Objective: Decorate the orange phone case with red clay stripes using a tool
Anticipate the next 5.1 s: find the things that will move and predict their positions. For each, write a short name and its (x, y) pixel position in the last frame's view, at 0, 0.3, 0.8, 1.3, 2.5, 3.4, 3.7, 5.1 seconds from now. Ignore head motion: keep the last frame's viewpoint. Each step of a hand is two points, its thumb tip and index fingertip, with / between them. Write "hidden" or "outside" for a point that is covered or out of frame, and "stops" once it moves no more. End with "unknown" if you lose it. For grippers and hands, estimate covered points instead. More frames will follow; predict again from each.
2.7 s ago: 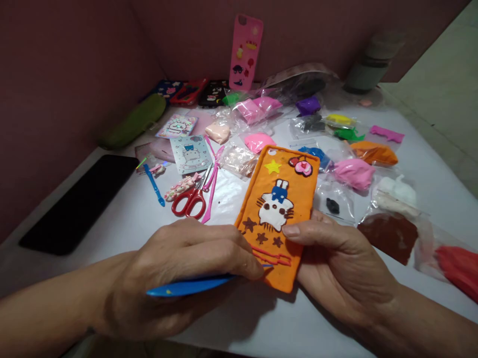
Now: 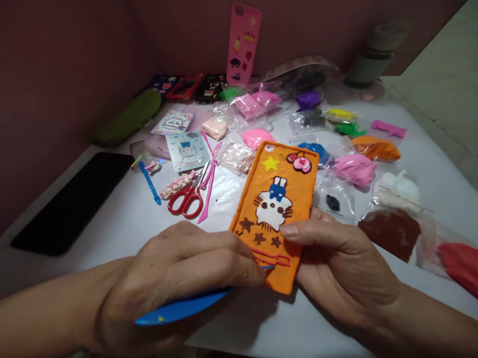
blue flat sculpting tool: (205, 300) (196, 297) (192, 283) (188, 276) (193, 284) (186, 272) (184, 271) (214, 283)
left hand: (231, 293)/(271, 285) (236, 288)/(263, 297) (243, 285)/(253, 285) (236, 277)/(250, 282) (231, 280)/(261, 286) (231, 279)/(255, 293) (232, 282)/(251, 287) (242, 278)/(273, 280)
right hand: (277, 227)/(263, 179) (278, 228)/(261, 177) (279, 224)/(260, 176) (277, 230)/(257, 177) (280, 230)/(260, 176) (279, 229)/(261, 179) (280, 228)/(265, 176) (280, 234)/(269, 194)

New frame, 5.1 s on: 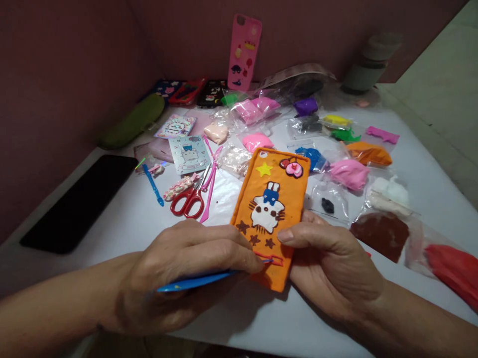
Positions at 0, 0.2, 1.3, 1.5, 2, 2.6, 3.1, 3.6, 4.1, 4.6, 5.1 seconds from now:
blue flat sculpting tool: (213, 278) (213, 279) (213, 285) (213, 285) (212, 287) (212, 291) (211, 296) (214, 295) (212, 296) (216, 302) (218, 312)
left hand: (239, 275)/(267, 277) (239, 280)/(274, 281) (240, 289)/(269, 283) (243, 284)/(272, 282) (241, 286)/(272, 282) (236, 289)/(272, 284) (233, 294)/(271, 286) (240, 298)/(277, 288) (240, 307)/(276, 286) (238, 289)/(275, 285) (240, 290)/(278, 286)
right hand: (275, 234)/(265, 197) (274, 236)/(267, 206) (271, 238)/(254, 183) (274, 239)/(256, 181) (273, 240)/(255, 184) (274, 238)/(254, 188) (271, 237)/(249, 189) (271, 236)/(252, 188) (270, 238)/(253, 192) (273, 238)/(257, 189) (271, 239)/(250, 186)

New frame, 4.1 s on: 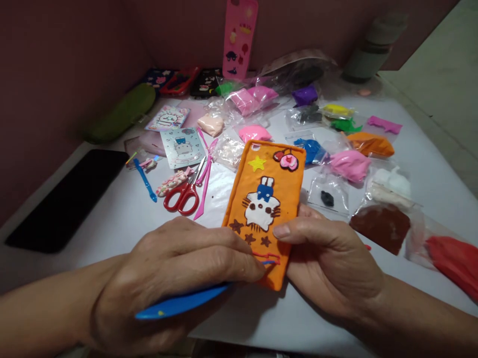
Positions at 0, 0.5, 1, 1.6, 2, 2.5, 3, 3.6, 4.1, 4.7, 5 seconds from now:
blue flat sculpting tool: (203, 296) (209, 302) (210, 313) (210, 312) (208, 317) (199, 304) (201, 305) (199, 308) (196, 308) (200, 312) (204, 308)
left hand: (234, 307)/(272, 284) (232, 288)/(271, 282) (233, 290)/(274, 283) (232, 286)/(272, 282) (233, 292)/(273, 284) (235, 292)/(271, 285) (230, 293)/(270, 287) (231, 302)/(266, 289) (238, 302)/(269, 288) (228, 287)/(269, 285) (242, 291)/(268, 285)
right hand: (266, 234)/(248, 185) (269, 234)/(252, 182) (267, 235)/(245, 179) (266, 231)/(250, 176) (266, 231)/(249, 176) (264, 230)/(248, 184) (264, 230)/(246, 178) (269, 234)/(247, 184) (270, 231)/(250, 183) (267, 230)/(247, 176) (269, 234)/(255, 193)

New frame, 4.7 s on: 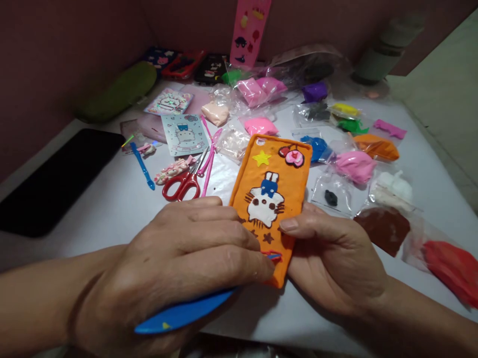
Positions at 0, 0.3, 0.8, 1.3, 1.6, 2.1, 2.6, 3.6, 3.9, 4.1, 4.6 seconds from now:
blue flat sculpting tool: (205, 306) (209, 302) (207, 302) (208, 301) (204, 304) (211, 298) (213, 299) (210, 298) (212, 298) (213, 298) (203, 299)
left hand: (237, 282)/(276, 281) (251, 286)/(274, 281) (252, 288)/(277, 279) (253, 287)/(278, 280) (248, 296)/(277, 280) (257, 308)/(278, 276) (258, 298)/(281, 275) (257, 291)/(278, 276) (255, 295)/(277, 277) (257, 286)/(279, 275) (252, 288)/(276, 277)
right hand: (276, 225)/(258, 167) (279, 229)/(266, 185) (278, 227)/(256, 170) (278, 227)/(256, 170) (279, 224)/(252, 172) (280, 226)/(255, 169) (281, 224)/(256, 171) (279, 225)/(264, 172) (279, 224)/(268, 168) (279, 225)/(262, 170) (282, 227)/(260, 174)

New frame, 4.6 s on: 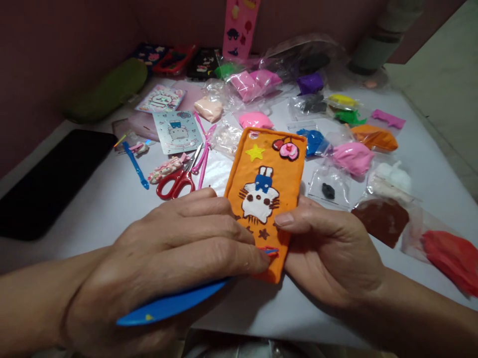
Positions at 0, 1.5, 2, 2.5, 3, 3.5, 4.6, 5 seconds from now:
blue flat sculpting tool: (194, 297) (201, 301) (200, 305) (199, 305) (198, 310) (204, 310) (201, 310) (203, 304)
left hand: (244, 284)/(270, 273) (247, 296)/(275, 273) (248, 281)/(274, 279) (243, 286)/(273, 276) (238, 290)/(275, 278) (255, 292)/(279, 274) (266, 341)/(273, 273) (245, 297)/(273, 277)
right hand: (275, 222)/(252, 168) (275, 222)/(257, 167) (274, 219)/(253, 165) (273, 223)/(250, 170) (276, 220)/(253, 165) (270, 219)/(258, 165) (275, 222)/(262, 169) (274, 221)/(257, 164)

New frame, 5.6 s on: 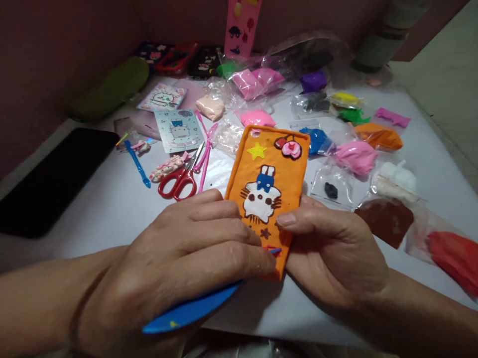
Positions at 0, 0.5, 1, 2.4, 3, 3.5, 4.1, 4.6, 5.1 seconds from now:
blue flat sculpting tool: (209, 303) (193, 308) (210, 299) (208, 304) (208, 307) (207, 307) (204, 309) hidden (148, 181)
left hand: (262, 278)/(281, 272) (238, 293)/(273, 279) (242, 289)/(269, 274) (241, 290)/(271, 277) (241, 296)/(273, 278) (240, 299)/(272, 276) (242, 295)/(273, 282) unknown
right hand: (274, 221)/(269, 175) (275, 219)/(260, 166) (275, 219)/(269, 181) (275, 224)/(256, 168) (277, 223)/(256, 171) (275, 220)/(256, 175) (275, 221)/(259, 176) (281, 217)/(263, 159) (286, 218)/(261, 166)

